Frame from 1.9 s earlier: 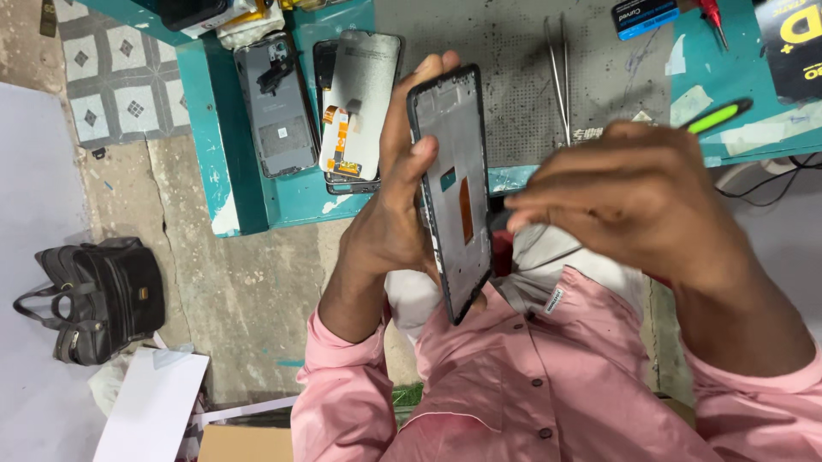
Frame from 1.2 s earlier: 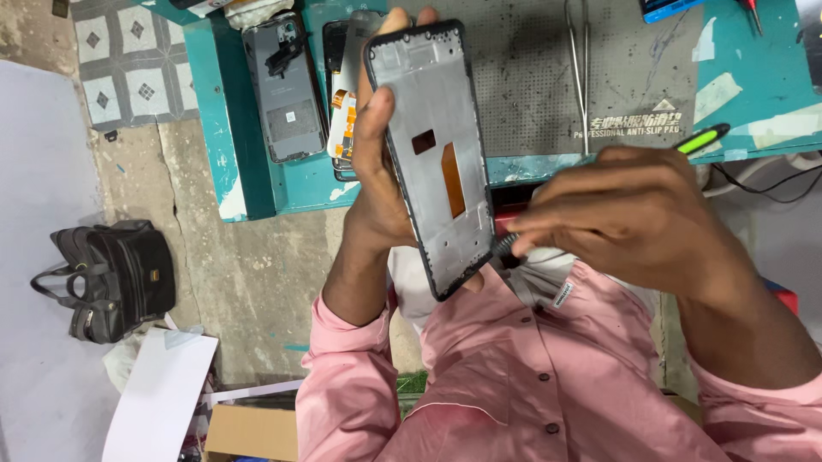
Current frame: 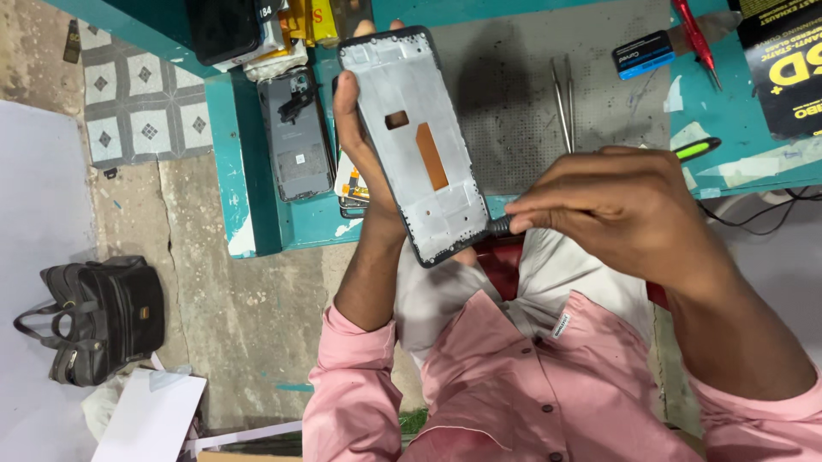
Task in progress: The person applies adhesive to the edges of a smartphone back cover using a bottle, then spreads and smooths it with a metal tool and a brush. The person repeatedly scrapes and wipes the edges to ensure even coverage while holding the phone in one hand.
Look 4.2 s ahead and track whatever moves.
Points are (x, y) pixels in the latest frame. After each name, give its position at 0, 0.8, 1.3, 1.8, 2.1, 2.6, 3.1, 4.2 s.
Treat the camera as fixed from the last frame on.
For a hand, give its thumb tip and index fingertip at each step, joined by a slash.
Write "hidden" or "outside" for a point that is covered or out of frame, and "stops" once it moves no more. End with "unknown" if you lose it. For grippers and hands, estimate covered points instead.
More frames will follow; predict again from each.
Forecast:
black and silver phone frame: (415, 145) (427, 158) (424, 171) (447, 206) (461, 235) (458, 251) (457, 252) (473, 250)
green and black brush: (606, 186) (625, 226) (629, 226) (617, 247) (649, 203) (660, 191) stops
left hand: (374, 111)/(349, 52) (355, 119)/(373, 59) (345, 140)/(361, 65) (379, 187)/(383, 103) (391, 222)/(396, 127) (388, 251)/(397, 146) (398, 265)/(399, 150) (538, 332)/(415, 257)
right hand: (523, 223)/(514, 206) (543, 252)/(535, 232) (552, 250)/(544, 226) (575, 275)/(566, 250) (617, 201)/(615, 188) (606, 183)/(610, 167) (603, 183)/(607, 167) (604, 181)/(608, 157)

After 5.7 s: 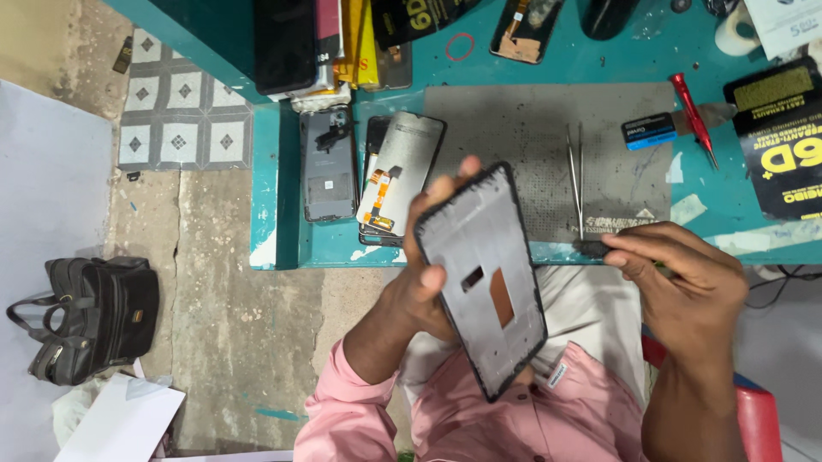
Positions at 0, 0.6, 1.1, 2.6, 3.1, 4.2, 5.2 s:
black and silver phone frame: (483, 280) (454, 263) (447, 251) (473, 258) (484, 254) (480, 253) (471, 246)
green and black brush: (663, 267) (626, 307) (634, 311) hidden hidden hidden hidden
dark glue bottle with label: (608, 15) hidden hidden outside (575, 9) (577, 19) (579, 30)
left hand: (501, 333)/(430, 240) (395, 261)/(400, 174) (379, 248)/(390, 162) (409, 185)/(452, 140) (497, 243)/(443, 164) (522, 279)/(425, 168) (466, 219)/(427, 153)
right hand: (610, 254)/(613, 232) (561, 325)/(569, 308) (569, 325)/(578, 304) outside (542, 74)/(559, 52) (558, 69)/(556, 75) (556, 76)/(548, 94)

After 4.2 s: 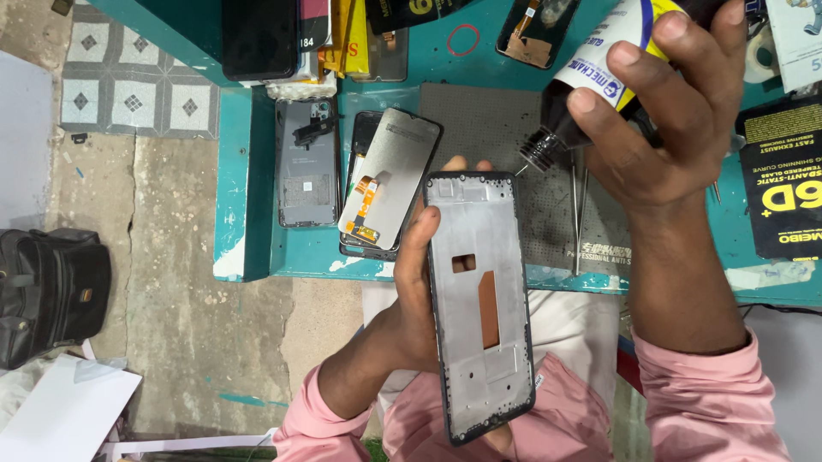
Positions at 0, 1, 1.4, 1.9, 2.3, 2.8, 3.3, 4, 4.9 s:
black and silver phone frame: (479, 305) (470, 296) (466, 293) (464, 292) (460, 287) (457, 284) (450, 278) (444, 267) (426, 255)
dark glue bottle with label: (616, 58) (619, 70) (623, 83) (627, 88) (628, 97) (624, 108) (623, 118) (616, 130) (604, 147)
left hand: (520, 326)/(427, 213) (465, 262)/(427, 187) (457, 255)/(425, 177) (501, 293)/(409, 205) (454, 244)/(417, 174) (470, 250)/(407, 183) (438, 242)/(387, 163) (390, 200)/(410, 143) (416, 209)/(366, 154)
right hand: (574, 94)/(575, 106) (571, 102)/(565, 127) (562, 117)/(562, 144) (564, 132)/(563, 156) (564, 134)/(561, 168) (560, 145)/(554, 179) (569, 151)/(552, 192) (563, 166)/(547, 214) (556, 191)/(534, 235)

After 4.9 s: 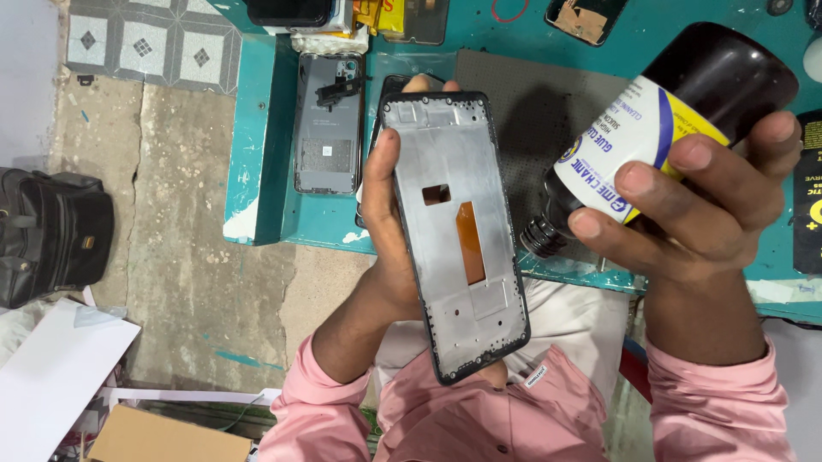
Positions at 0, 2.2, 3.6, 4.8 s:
black and silver phone frame: (455, 236) (515, 191) (504, 203) (507, 203)
dark glue bottle with label: (661, 137) (694, 9) hidden hidden
metal tweezers: (623, 214) (623, 214) (649, 112) (628, 120)
left hand: (449, 186)/(402, 120) (524, 289)/(501, 118) (501, 298)/(497, 132) (506, 300)/(499, 133)

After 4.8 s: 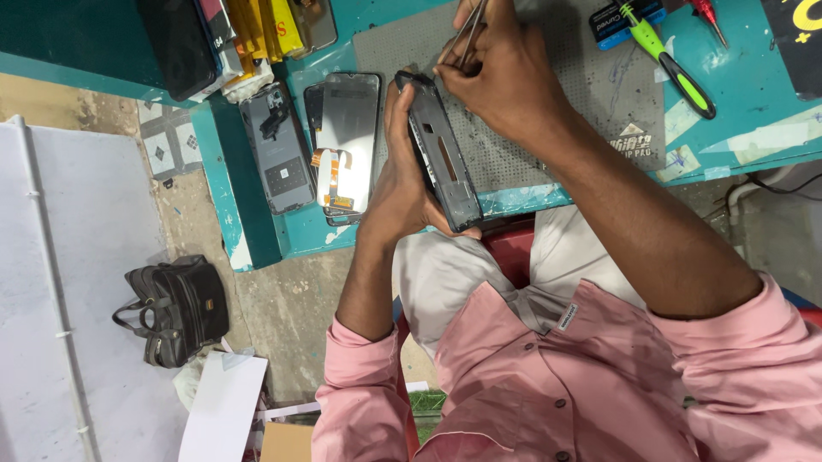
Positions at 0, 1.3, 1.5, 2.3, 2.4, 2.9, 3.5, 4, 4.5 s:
metal tweezers: (467, 28) (461, 35) (460, 33) (474, 45) (466, 42) (465, 48) (466, 55) (472, 71) (498, 100)
right hand: (440, 60)/(465, 15) (441, 67)/(457, 21) (439, 64)/(461, 18) (449, 84)/(471, 35) (443, 75)/(462, 27) (445, 87)/(462, 38) (445, 92)/(462, 46) (448, 107)/(471, 57) (468, 148)/(491, 101)

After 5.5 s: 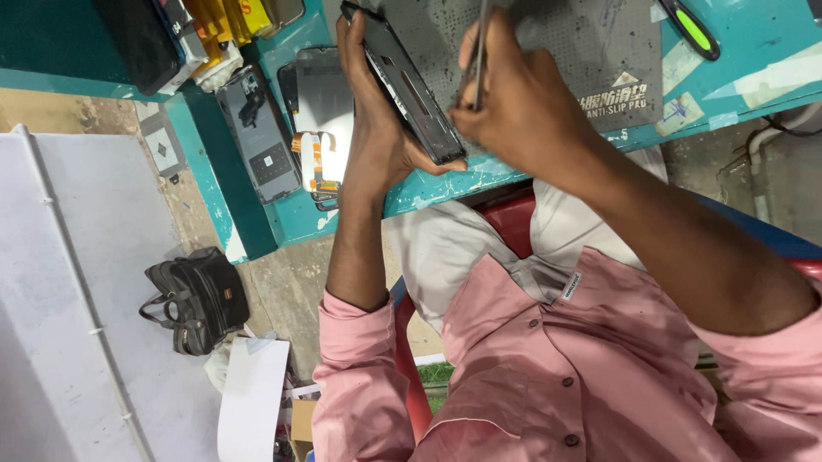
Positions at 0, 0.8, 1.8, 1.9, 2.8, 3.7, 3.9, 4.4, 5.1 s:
black and silver phone frame: (406, 82) (399, 92) (410, 95) (411, 96) (416, 97) (423, 98) (416, 92) (421, 96) (423, 101)
metal tweezers: (479, 51) (523, 80) (550, 84) (551, 138) (694, 37) (709, 65) (741, 0) (652, 28) outside
left hand: (473, 185)/(351, 28) (470, 178)/(343, 39) (481, 177)/(352, 40) (480, 175)/(353, 38) (479, 179)/(360, 37) (479, 178)/(365, 37) (479, 183)/(362, 33) (477, 185)/(366, 31) (475, 178)/(374, 39)
right hand: (455, 107)/(468, 54) (481, 127)/(514, 72) (514, 102)/(531, 74) (530, 110)/(525, 100) (601, 76)/(626, 54) (634, 127)/(646, 111) (657, 61)/(672, 43) (597, 60)/(616, 33) (425, 3)/(447, 12)

